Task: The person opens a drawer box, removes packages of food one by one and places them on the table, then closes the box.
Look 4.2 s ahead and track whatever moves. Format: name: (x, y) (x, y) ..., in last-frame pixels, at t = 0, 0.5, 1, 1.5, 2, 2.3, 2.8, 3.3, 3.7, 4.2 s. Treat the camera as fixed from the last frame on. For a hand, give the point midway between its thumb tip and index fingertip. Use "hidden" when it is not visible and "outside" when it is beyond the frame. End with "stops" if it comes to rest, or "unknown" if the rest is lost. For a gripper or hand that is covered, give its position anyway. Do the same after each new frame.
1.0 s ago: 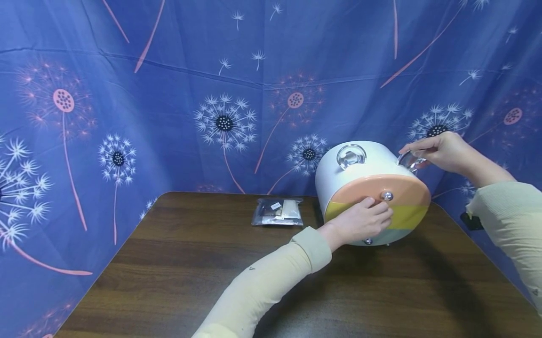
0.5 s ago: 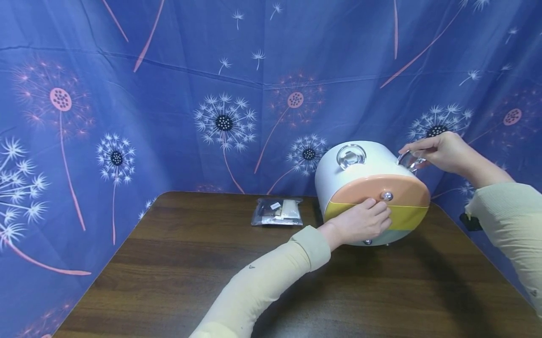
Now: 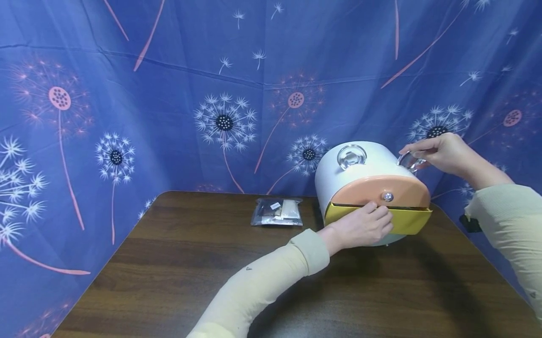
yellow drawer: (380, 221) (382, 224) (384, 228) (387, 235) (389, 238) (391, 240) (391, 240) (392, 242) (394, 245) (395, 246)
left hand: (391, 222) (395, 228) (397, 233) (404, 244) (405, 250) (407, 253) (408, 257) (411, 262) (413, 267) (426, 261)

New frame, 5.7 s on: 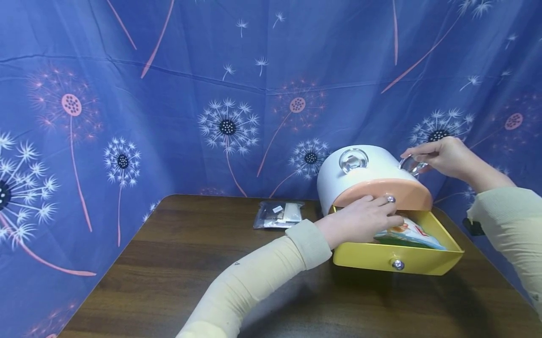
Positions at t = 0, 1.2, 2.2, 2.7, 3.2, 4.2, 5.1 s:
blue and white snack packet: (405, 231) (406, 227) (413, 225) (422, 221) (429, 218) (409, 205) (362, 201)
left hand: (403, 234) (405, 225) (411, 222) (417, 216) (427, 206) (393, 198) (342, 199)

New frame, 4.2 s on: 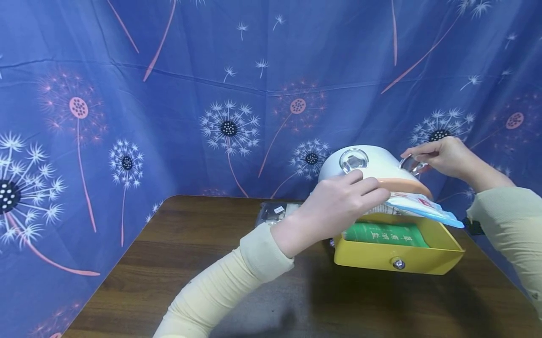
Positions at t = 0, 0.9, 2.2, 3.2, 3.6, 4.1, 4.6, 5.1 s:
blue and white snack packet: (405, 204) (358, 199) (285, 196) (245, 197) (237, 199) (230, 205) (227, 205) (225, 206)
left hand: (391, 197) (340, 199) (273, 199) (240, 199) (230, 201) (226, 204) (225, 206) (224, 208)

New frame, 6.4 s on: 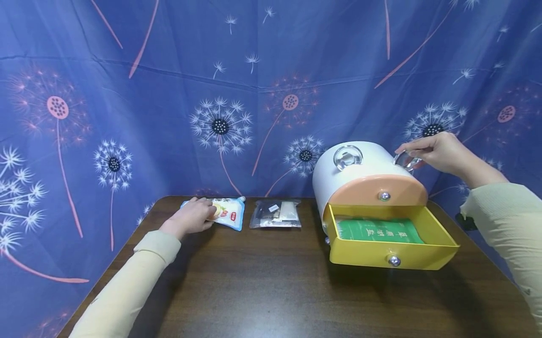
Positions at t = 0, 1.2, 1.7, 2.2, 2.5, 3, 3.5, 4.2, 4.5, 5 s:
blue and white snack packet: (217, 211) (201, 211) stops
left hand: (214, 222) (256, 214) (272, 212) (293, 208) (309, 204) (336, 201) (361, 202) (387, 222) (395, 234) (399, 239)

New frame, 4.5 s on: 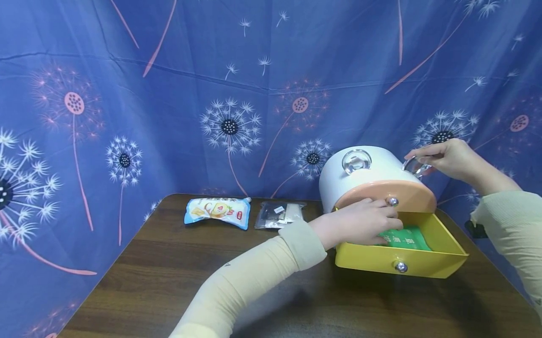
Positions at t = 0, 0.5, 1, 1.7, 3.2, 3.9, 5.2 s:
green food packet: (396, 239) (396, 239) (404, 239) (403, 237) (405, 234) (407, 237) (423, 220)
left hand: (403, 240) (407, 245) (402, 249) (403, 247) (404, 232) (409, 229) (414, 209)

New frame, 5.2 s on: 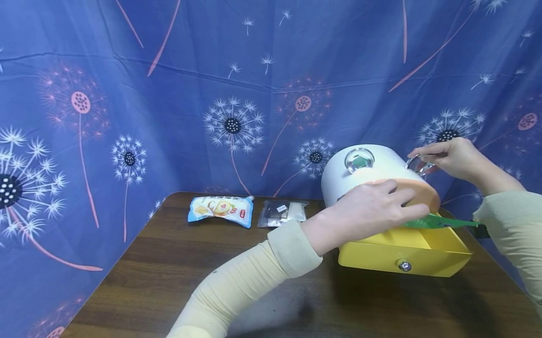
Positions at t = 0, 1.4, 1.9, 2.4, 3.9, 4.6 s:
green food packet: (428, 222) (360, 206) (329, 207) (311, 213) (296, 234) (293, 240)
left hand: (418, 209) (349, 195) (320, 201) (306, 208) (293, 233) (290, 241)

